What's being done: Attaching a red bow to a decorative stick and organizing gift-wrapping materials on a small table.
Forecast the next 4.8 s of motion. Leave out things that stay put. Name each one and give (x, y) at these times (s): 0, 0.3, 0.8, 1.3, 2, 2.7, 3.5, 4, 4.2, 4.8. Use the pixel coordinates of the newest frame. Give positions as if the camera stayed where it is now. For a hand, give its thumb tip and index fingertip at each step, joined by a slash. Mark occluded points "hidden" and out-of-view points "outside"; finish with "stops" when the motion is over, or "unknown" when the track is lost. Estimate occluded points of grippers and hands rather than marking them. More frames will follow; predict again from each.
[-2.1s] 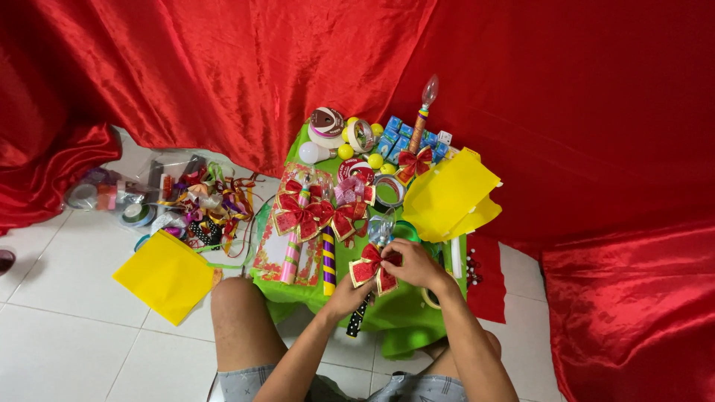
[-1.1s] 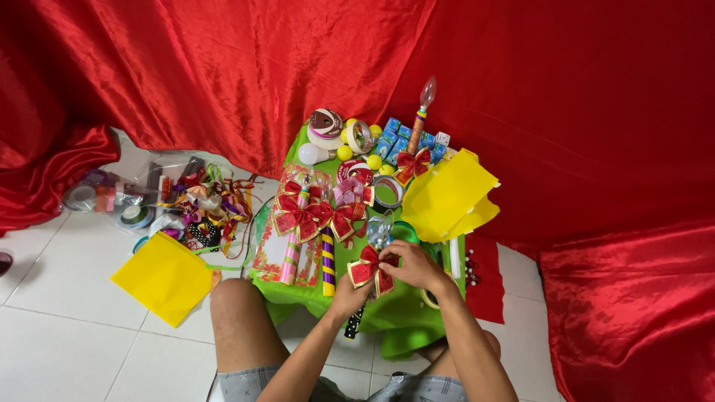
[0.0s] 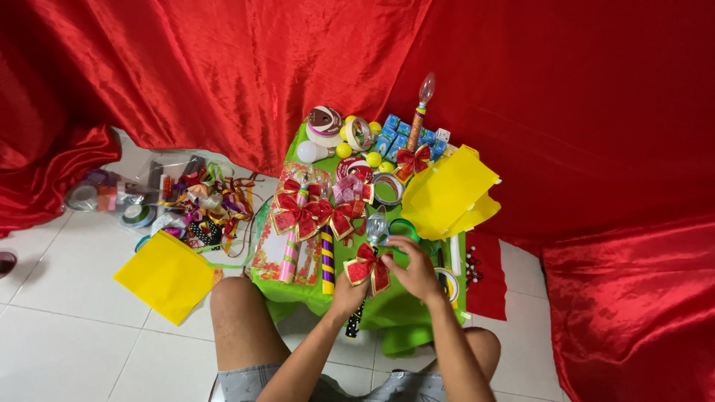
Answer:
black polka-dot candle stick with red bow: (363, 285) (361, 281) (363, 281) (363, 279) (363, 279) (364, 280) (385, 268) (390, 262) (388, 263) (381, 271)
left hand: (371, 271)/(372, 282) (367, 269)/(370, 267) (368, 268)/(370, 263) (366, 272)/(370, 269) (361, 269)/(366, 262) (366, 270)/(364, 258) (381, 269)/(392, 261) (376, 278)/(373, 258) (376, 277)/(377, 261) (369, 269)/(371, 259)
right hand: (383, 259)/(385, 244) (391, 278)/(393, 266) (380, 292)/(377, 284) (378, 289)/(376, 285) (378, 290)/(377, 282) (373, 294)/(371, 283) (383, 287)/(378, 273) (385, 280)/(385, 264) (390, 280)/(380, 272) (387, 284)/(374, 277)

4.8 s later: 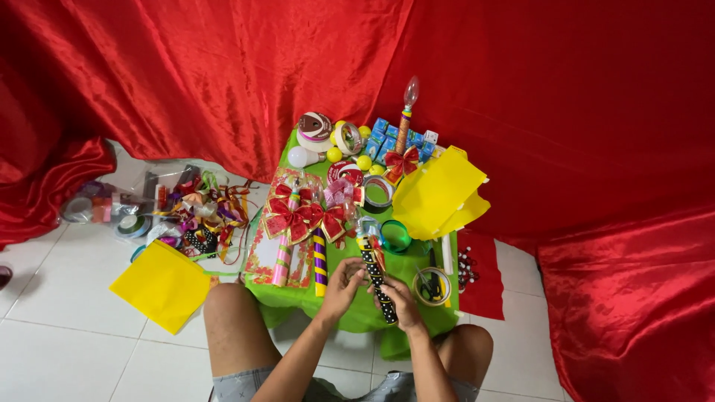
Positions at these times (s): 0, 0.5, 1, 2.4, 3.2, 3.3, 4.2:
black polka-dot candle stick with red bow: (374, 274) (361, 278) (361, 280) (365, 278) stops
left hand: (362, 271)/(364, 261) (350, 267)/(347, 259) (351, 270)/(348, 255) (359, 271)/(355, 257) (364, 274)/(364, 279) (363, 274)/(362, 279) (365, 268)/(367, 263)
right hand: (381, 286)/(368, 280) (369, 293)/(360, 288) (368, 297)/(363, 288) (372, 292)/(366, 289) stops

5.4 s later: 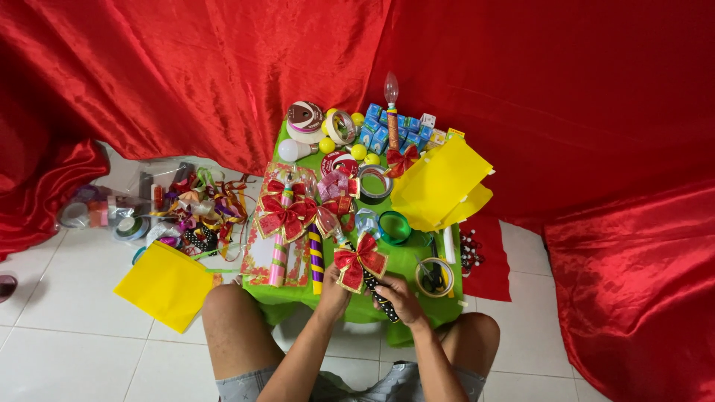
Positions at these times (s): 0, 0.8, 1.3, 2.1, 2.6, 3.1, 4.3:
black polka-dot candle stick with red bow: (366, 274) (365, 272) (364, 274) (364, 274) (366, 273) (368, 274) (386, 258)
left hand: (365, 267)/(365, 260) (362, 266)/(362, 260) (363, 266)/(364, 263) (365, 271)/(363, 265) (367, 271)/(364, 264) (367, 271)/(367, 263) (377, 281)/(375, 260)
right hand: (373, 287)/(369, 293) (372, 286)/(368, 291) (372, 288)/(365, 288) (372, 289)/(365, 290) (374, 289)/(366, 289) (374, 288)/(368, 291) (386, 276)/(385, 266)

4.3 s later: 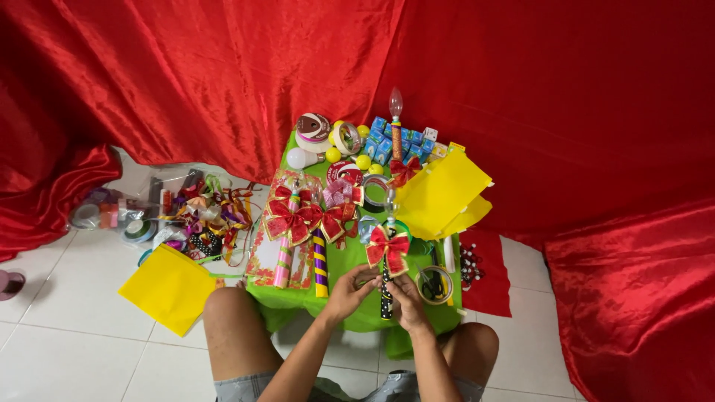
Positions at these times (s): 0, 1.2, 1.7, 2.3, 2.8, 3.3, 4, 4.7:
black polka-dot candle stick with red bow: (388, 264) (386, 256) (384, 253) (384, 251) (374, 254) (345, 238) (302, 247) (301, 246)
left hand: (378, 285)/(377, 265) (383, 291)/(379, 266) (381, 286)/(373, 262) (381, 295)/(373, 262) (374, 285)/(369, 262) (327, 281)/(318, 259) (269, 278)/(264, 271) (269, 279)/(268, 273)
right hand: (387, 281)/(386, 271) (380, 280)/(381, 278) (334, 332)/(355, 290) (365, 306)/(373, 289) (364, 276)/(367, 265) (346, 259)/(348, 258) (303, 266)/(313, 263) (305, 265)/(314, 256)

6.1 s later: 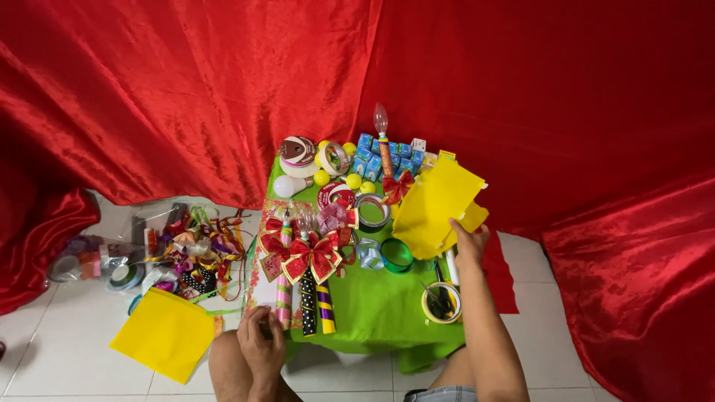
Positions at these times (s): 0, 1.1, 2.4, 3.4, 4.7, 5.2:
stack of yellow sheets: (439, 208) (382, 192) (428, 231) (434, 233) stops
orange candle stick with red bow: (387, 160) (387, 160) (387, 160) (387, 158) (385, 137) (324, 232)
left hand: (273, 315)/(267, 310) (274, 315)/(270, 310) (252, 319)/(249, 311) (263, 316)/(261, 312) (254, 325)/(254, 310) (253, 318)/(257, 307)
right hand: (453, 221)/(480, 222) (412, 197)/(435, 164) (439, 226)/(461, 204) (381, 168)/(395, 162) (380, 139)/(390, 133) (313, 234)/(320, 228)

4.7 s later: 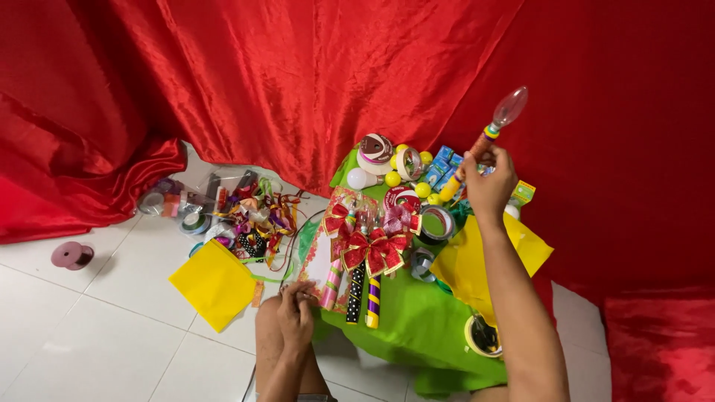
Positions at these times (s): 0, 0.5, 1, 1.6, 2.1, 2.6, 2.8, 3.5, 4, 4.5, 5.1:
orange candle stick with red bow: (475, 153) (391, 229) (372, 251) (376, 253) (376, 253) (376, 253) (376, 253) (378, 253) (385, 240) (380, 260) (398, 277)
left hand: (301, 298)/(305, 285) (302, 292)/(308, 283) (302, 292)/(309, 283) (301, 293)/(309, 283) (301, 297)/(307, 286) (336, 288)/(338, 282) (364, 283)/(365, 274) (391, 250)/(371, 246) (391, 247)/(385, 230) (385, 267)/(381, 254) (403, 276)/(397, 268)
right hand: (469, 154)/(480, 150) (381, 229)/(388, 225) (361, 253)/(383, 228) (387, 235)/(395, 237) (428, 337)/(427, 331) (434, 341)/(432, 339) (437, 345)/(437, 345) (433, 344)/(432, 339) (429, 343)/(429, 339) (427, 342)/(428, 339) (460, 336)/(449, 323)

